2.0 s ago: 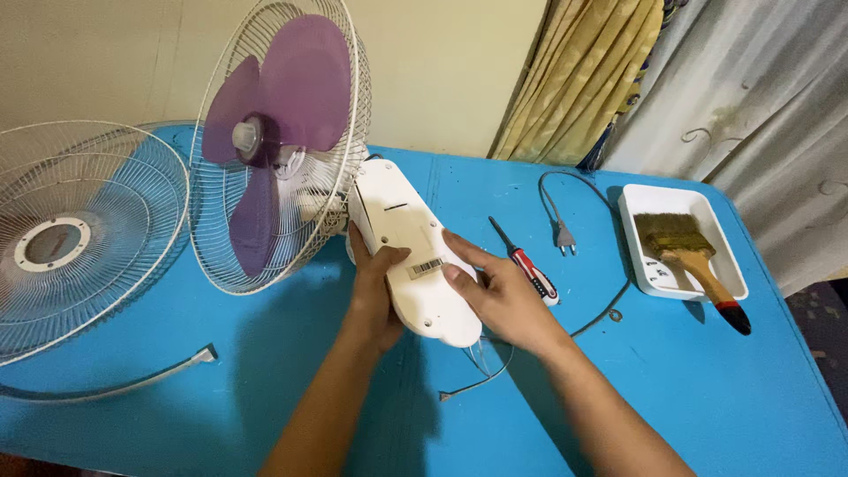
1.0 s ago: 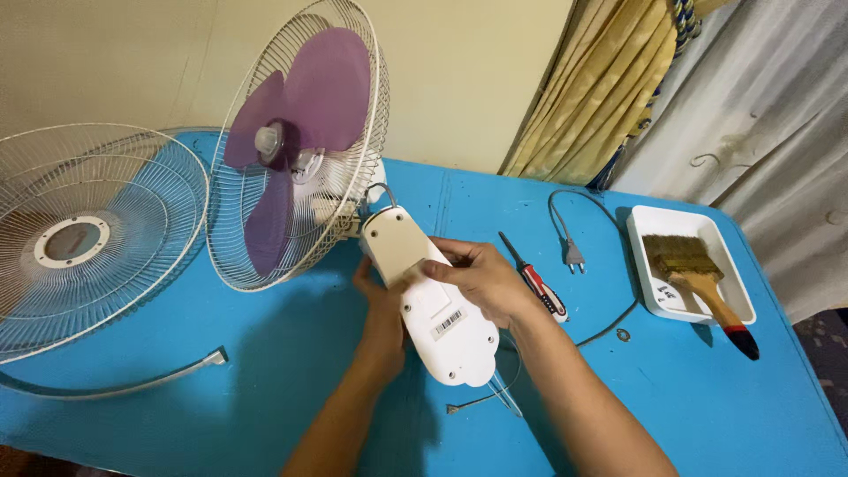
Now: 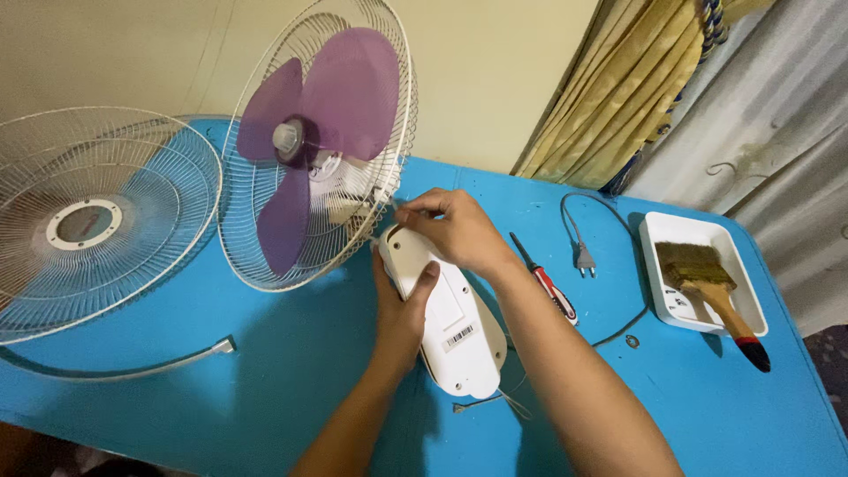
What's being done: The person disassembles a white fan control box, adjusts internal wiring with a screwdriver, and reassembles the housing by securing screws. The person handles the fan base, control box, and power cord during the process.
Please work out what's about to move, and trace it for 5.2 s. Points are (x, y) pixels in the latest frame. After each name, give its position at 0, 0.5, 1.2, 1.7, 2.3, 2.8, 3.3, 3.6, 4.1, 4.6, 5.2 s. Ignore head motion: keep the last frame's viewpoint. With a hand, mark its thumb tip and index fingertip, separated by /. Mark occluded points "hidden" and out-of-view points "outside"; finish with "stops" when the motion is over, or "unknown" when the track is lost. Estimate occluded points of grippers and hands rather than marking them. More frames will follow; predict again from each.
white fan control box housing: (440, 313) (433, 304) (426, 301) (435, 286) (442, 266) (444, 253) (444, 252) (441, 250) (441, 249) (442, 259) (442, 283)
white cover plate with barcode: (440, 311) (441, 299) (433, 296) (442, 280) (450, 257) (454, 248) (452, 247) (450, 245) (450, 244) (451, 253) (450, 279)
thin white pull cord: (509, 403) (509, 403) (509, 403) (509, 403) (509, 403) (549, 375) (553, 378) (536, 381) (530, 384) (540, 391) (540, 391)
left hand: (430, 268)/(386, 241) (421, 255)/(384, 233) (420, 258)/(378, 235) (438, 257)/(386, 220) (451, 255)/(382, 236) (455, 241)/(385, 228) (451, 238)/(391, 213) (448, 237)/(384, 223) (447, 235)/(382, 219) (449, 246)/(384, 224) (454, 279)/(388, 248)
right hand: (400, 219)/(399, 215) (448, 283)/(448, 235) (446, 315)/(456, 258) (459, 301)/(463, 246) (533, 313)/(521, 288) (547, 343)/(533, 324) (548, 355)/(530, 324) (535, 351)/(526, 312) (535, 344)/(524, 317) (511, 308)/(490, 315) (508, 335)/(500, 324)

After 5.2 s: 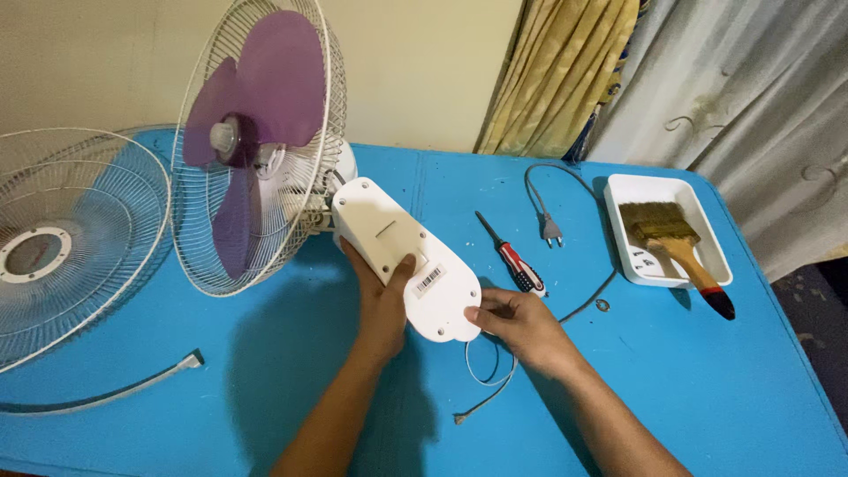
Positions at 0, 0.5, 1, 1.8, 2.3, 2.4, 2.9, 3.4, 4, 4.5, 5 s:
white cover plate with barcode: (408, 260) (413, 262) (411, 269) (409, 268) (409, 265) (409, 265) (408, 265) (408, 264) (404, 263) (410, 258) (480, 227)
small metal piece: hidden hidden hidden (543, 269) (527, 274) (519, 279) (510, 280) (511, 286) (511, 293) stops
left hand: (411, 259)/(344, 236) (419, 265)/(350, 234) (417, 271)/(353, 233) (417, 274)/(351, 238) (412, 273)/(345, 238) (412, 274)/(345, 239) (412, 274)/(347, 238) (410, 273)/(347, 240) (415, 275)/(347, 244) (372, 261)/(348, 240) (372, 259)/(347, 241)
right hand: (469, 308)/(463, 298) (563, 279)/(564, 266) (552, 283)/(549, 278) (552, 268)/(535, 263) (533, 279)/(527, 275) (529, 279)/(521, 275) (513, 287)/(508, 281) (517, 298)/(513, 291) (418, 352)/(452, 255) (435, 347)/(450, 259) (489, 299)/(489, 242)

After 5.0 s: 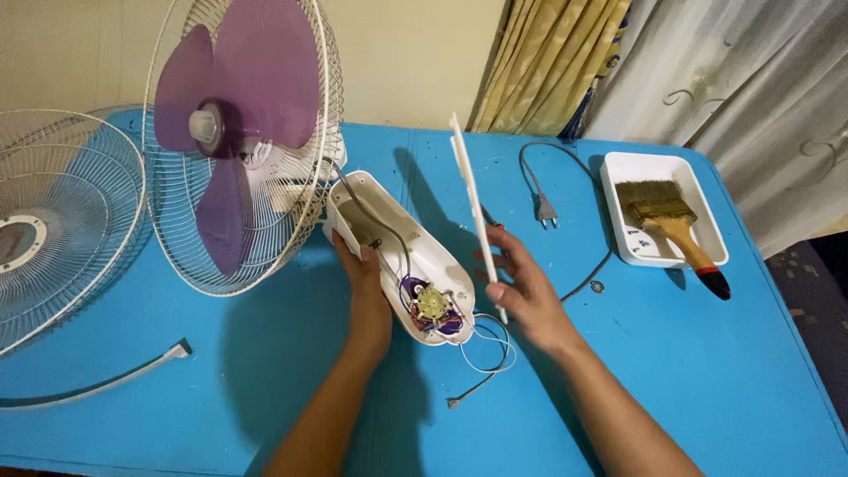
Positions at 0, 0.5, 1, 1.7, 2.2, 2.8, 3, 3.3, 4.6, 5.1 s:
white cover plate with barcode: (477, 216) (533, 193) (521, 206) (534, 209) (537, 214) (503, 204) (482, 197) (435, 220) (434, 233) (434, 233)
small metal piece: (507, 283) (507, 283) (507, 283) (507, 283) (507, 283) hidden hidden hidden hidden (522, 266)
left hand: (365, 249)/(338, 229) (363, 250)/(339, 225) (345, 249)/(330, 217) (350, 249)/(330, 219) (350, 251)/(329, 222) (356, 247)/(330, 220) (370, 258)/(330, 220) (367, 258)/(329, 217) stops
right hand: (486, 291)/(486, 230) (530, 258)/(558, 201) (519, 266)/(550, 215) (521, 255)/(562, 220) (522, 252)/(560, 224) (498, 260)/(533, 214) (481, 250)/(512, 204) (449, 274)/(462, 218) (510, 279)/(512, 273) (527, 264)/(525, 254)

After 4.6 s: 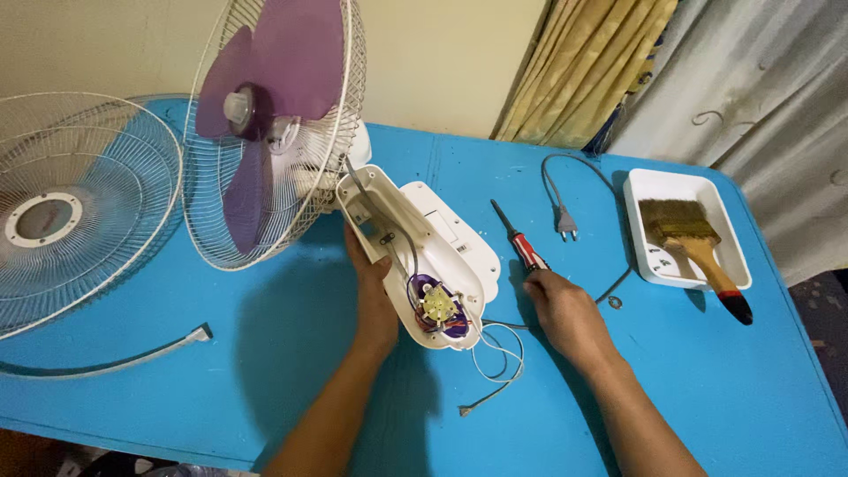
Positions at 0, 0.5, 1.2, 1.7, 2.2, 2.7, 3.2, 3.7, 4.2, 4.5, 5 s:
white fan control box housing: (411, 260) (407, 257) (409, 255) (408, 255) (409, 257) (406, 256) (409, 258) (410, 258) (398, 280) (395, 280) (411, 263)
white cover plate with barcode: (454, 238) (454, 238) (454, 238) (454, 238) (454, 238) (454, 238) (439, 222) (500, 201) (430, 247) (424, 252) (418, 257)
small metal piece: hidden (542, 275) (577, 260) (566, 262) stops
left hand: (387, 261)/(352, 214) (383, 260)/(350, 213) (385, 259)/(351, 214) (384, 259)/(352, 213) (386, 261)/(351, 213) (385, 262)/(350, 217) (384, 262)/(351, 211) (386, 259)/(350, 213) (367, 245)/(356, 217) stops
right hand: (528, 288)/(530, 282) (546, 274)/(545, 264) (574, 262)/(576, 254) (569, 266)/(569, 259) (597, 254)/(594, 245) (494, 277)/(507, 240) (459, 270)/(472, 221) (541, 209)/(538, 200) (490, 243)/(474, 233) (481, 248)/(464, 238) (470, 258)/(456, 250)

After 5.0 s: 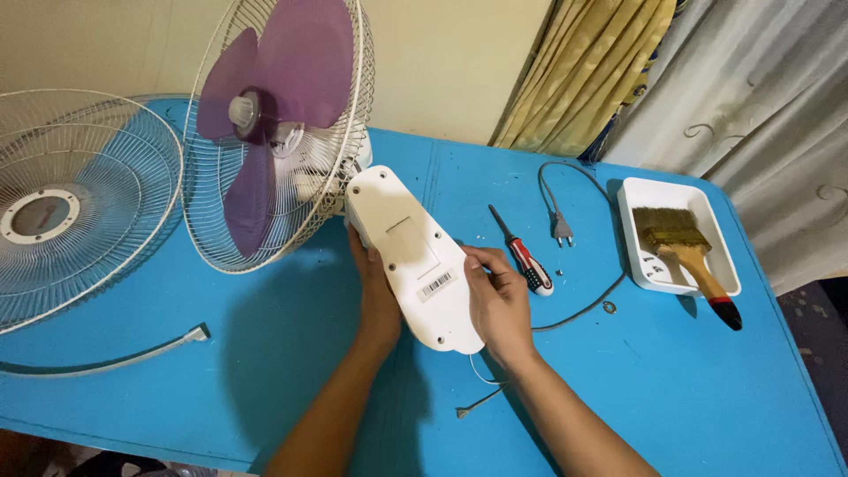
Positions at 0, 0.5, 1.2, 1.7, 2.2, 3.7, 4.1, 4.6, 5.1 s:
thin white pull cord: (485, 378) (485, 378) (485, 378) (485, 378) (507, 368) stops
small screw: hidden hidden hidden hidden hidden hidden hidden (666, 227) (451, 230)
left hand: (371, 243)/(353, 218) (387, 252)/(354, 220) (413, 256)/(355, 220) (423, 268)/(354, 221) (422, 267)/(353, 224) (442, 271)/(370, 228) (444, 269)/(370, 222) (428, 267)/(352, 223) (430, 273)/(358, 219)
right hand: (469, 261)/(455, 253) (462, 261)/(452, 250) (463, 263)/(450, 248) (458, 268)/(450, 251) (491, 348)/(484, 350) (674, 262)/(673, 257) (654, 266)/(672, 260) (668, 222)/(665, 221) (459, 233)/(457, 229)

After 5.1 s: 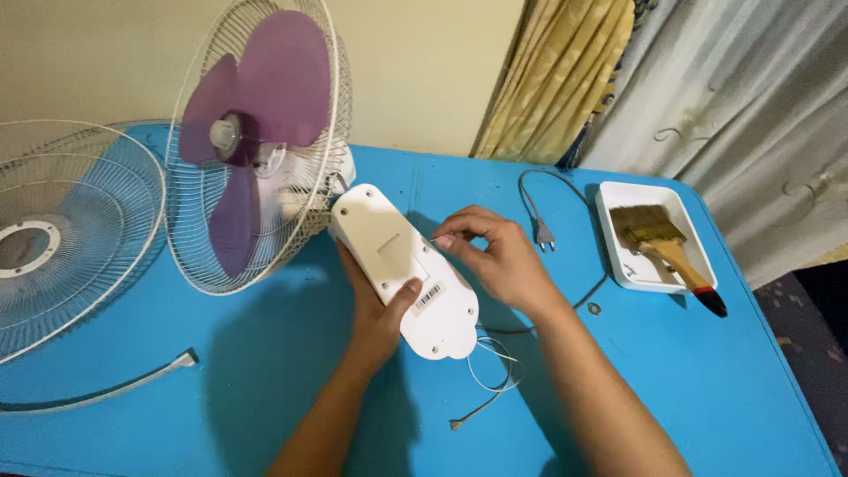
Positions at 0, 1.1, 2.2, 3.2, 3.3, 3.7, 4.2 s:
left hand: (415, 284)/(342, 234) (406, 279)/(340, 237) (400, 272)/(342, 238) (394, 271)/(336, 240) (395, 272)/(339, 240) (402, 273)/(341, 239) (402, 276)/(340, 239)
right hand: (441, 244)/(439, 239) (431, 257)/(427, 249) (424, 247)/(426, 241) (426, 244)/(431, 233) (422, 248)/(426, 232) (418, 250)/(421, 233) (371, 187)/(375, 181)

